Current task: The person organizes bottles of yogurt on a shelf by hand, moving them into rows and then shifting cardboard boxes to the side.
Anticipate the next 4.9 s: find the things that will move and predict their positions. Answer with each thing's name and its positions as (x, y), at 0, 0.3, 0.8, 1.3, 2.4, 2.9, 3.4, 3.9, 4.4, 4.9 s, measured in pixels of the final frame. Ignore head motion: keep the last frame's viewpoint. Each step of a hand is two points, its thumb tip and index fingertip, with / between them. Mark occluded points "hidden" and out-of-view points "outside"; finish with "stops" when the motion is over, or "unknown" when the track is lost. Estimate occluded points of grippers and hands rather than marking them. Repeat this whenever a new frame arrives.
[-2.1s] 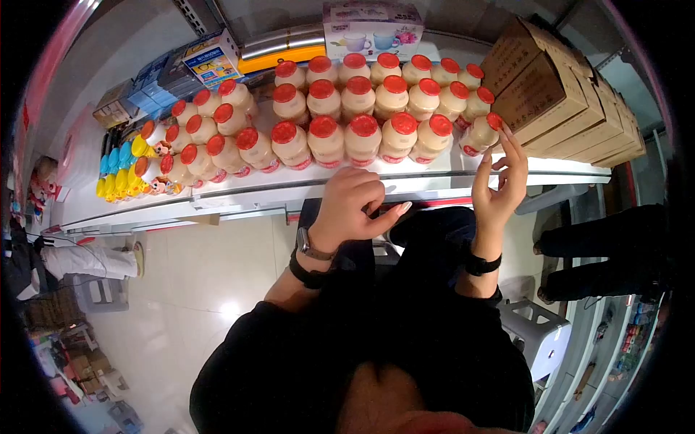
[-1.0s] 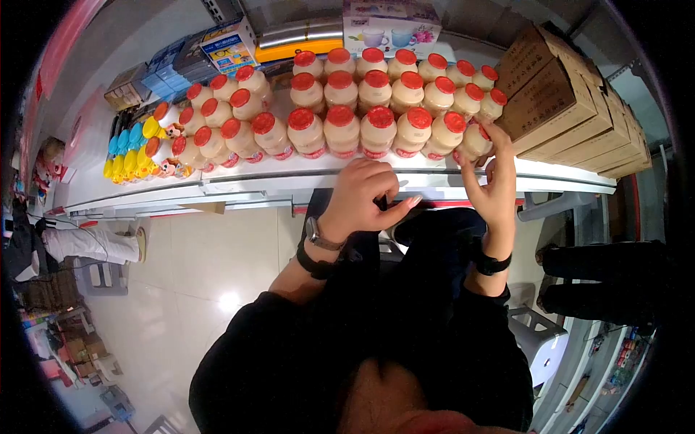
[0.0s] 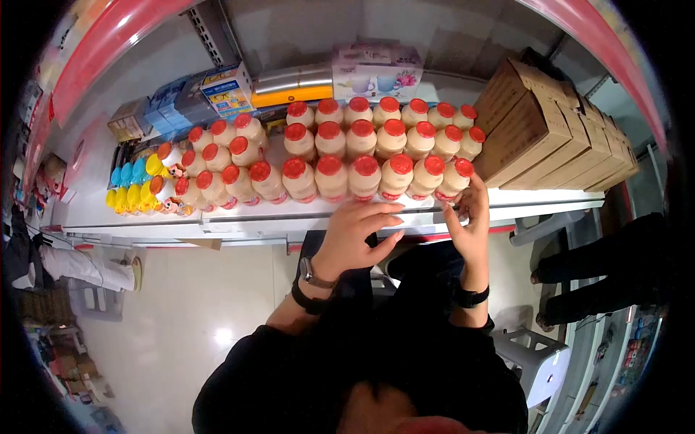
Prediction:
left hand: (398, 234)/(398, 224) (396, 234)/(394, 226) (395, 233)/(391, 230) (308, 359)/(343, 356) outside outside (202, 429)/outside outside (217, 366)/(257, 348) (366, 258)/(353, 253)
right hand: (446, 204)/(467, 170) (451, 205)/(476, 175) (451, 205)/(459, 205) (446, 210)/(458, 204) (446, 207)/(457, 205) (447, 207)/(457, 203) (447, 207)/(456, 203) (447, 207)/(457, 203) (447, 206)/(458, 205) (467, 202)/(467, 213)

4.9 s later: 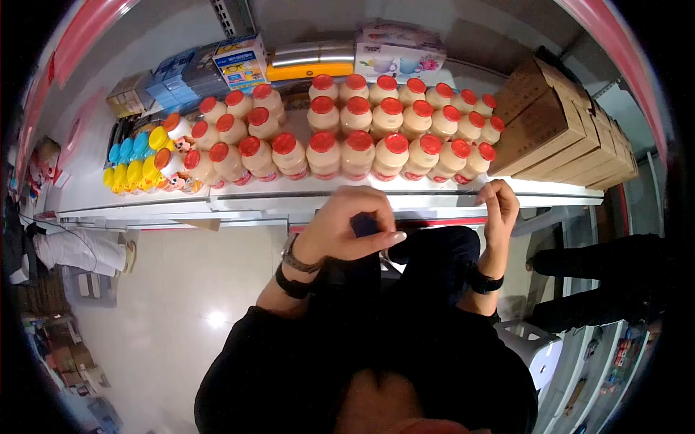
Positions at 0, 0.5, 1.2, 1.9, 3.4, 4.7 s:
left hand: (396, 239)/(383, 232) (438, 236)/(456, 205) (446, 221)/(459, 194) (444, 216)/(455, 201) (438, 225)/(446, 214) (440, 227)/(445, 215)
right hand: (485, 188)/(484, 199) (496, 184)/(475, 188) (479, 184)/(473, 185) (479, 185)/(476, 185) (351, 120)/(332, 89) (349, 113)/(318, 91)

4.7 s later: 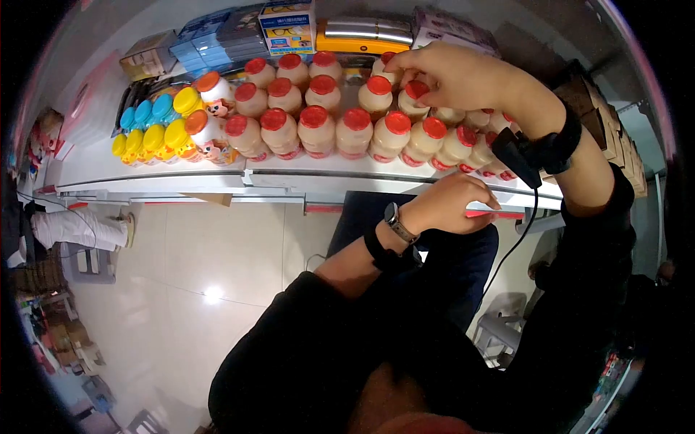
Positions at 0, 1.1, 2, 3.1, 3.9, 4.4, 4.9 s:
red-capped yogurt bottle: (376, 97) (361, 98) (358, 96) (360, 94) (362, 81) (359, 93) (360, 97)
red-capped yogurt bottle: (413, 100) (394, 96) (391, 100) stops
right hand: (420, 97)/(388, 68) (404, 97)/(382, 76) (399, 106)/(376, 82) (371, 98)/(364, 75) (368, 72)/(371, 54) (365, 96)/(359, 73) (411, 100)/(401, 75)

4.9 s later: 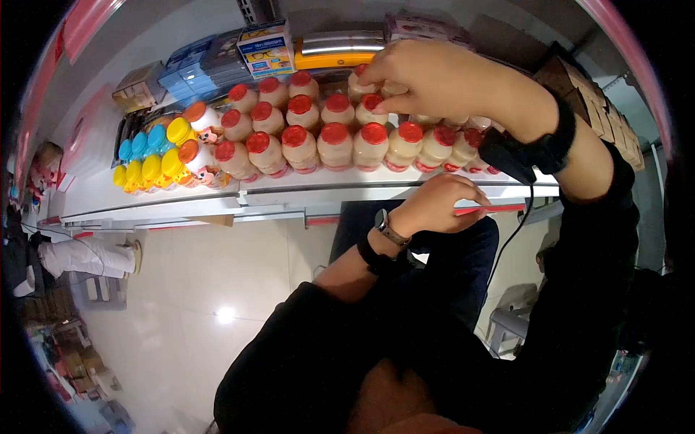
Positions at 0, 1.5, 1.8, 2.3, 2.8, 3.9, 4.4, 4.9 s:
red-capped yogurt bottle: hidden hidden (454, 112) (450, 112) (437, 112) stops
red-capped yogurt bottle: hidden hidden (480, 120) hidden hidden (480, 116) (464, 115) (462, 117)
right hand: (383, 109)/(372, 85) (416, 114)/(402, 92) (456, 98)/(446, 77) (457, 114)/(448, 95) (441, 114)/(438, 93) (485, 117)/(485, 100) (470, 114)/(467, 98) (479, 118)/(472, 101)

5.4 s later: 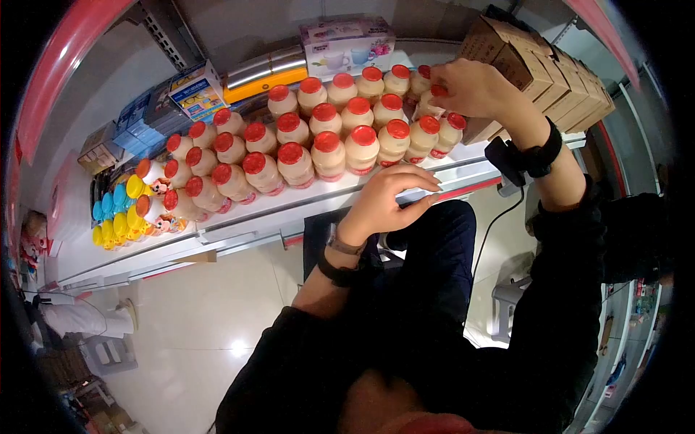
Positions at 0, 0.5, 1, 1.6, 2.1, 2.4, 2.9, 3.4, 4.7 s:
red-capped yogurt bottle: (432, 102) (416, 104) stops
left hand: (431, 200)/(436, 191) (429, 194)/(434, 189) (430, 193)/(434, 188) (430, 193)/(436, 187) (429, 192)/(437, 187) (428, 193)/(437, 187) (429, 195)/(433, 190) (425, 235)/(411, 234) (286, 101)/(280, 84)
right hand: (437, 97)/(437, 81) (416, 100)/(420, 84) (416, 104)/(421, 89) (457, 83)/(450, 70) (462, 93)/(449, 84) (453, 96)/(440, 87) (456, 96)/(438, 88) (484, 122)/(490, 113) (411, 237)/(415, 247)

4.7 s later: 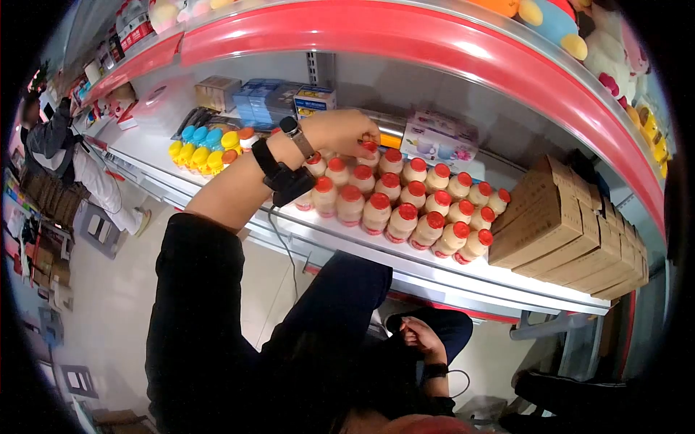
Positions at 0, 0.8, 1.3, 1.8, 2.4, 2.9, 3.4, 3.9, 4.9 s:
red-capped yogurt bottle: (367, 154) (345, 150) (346, 155) (346, 155) (346, 155) (346, 155) hidden hidden hidden
red-capped yogurt bottle: (391, 163) (391, 163) (391, 163) (388, 160) (367, 155) (369, 161) stops
red-capped yogurt bottle: (414, 171) (414, 171) (414, 171) (414, 171) (414, 171) (414, 171) (415, 169) (396, 163) (394, 168)
left hand: (371, 156)/(374, 142) (346, 155)/(348, 141) (355, 150)/(357, 126) (390, 166)/(396, 152) (368, 160)/(373, 146) (412, 165)/(420, 148) (418, 176)/(416, 158) (401, 168)/(392, 151) (419, 164)/(419, 148)

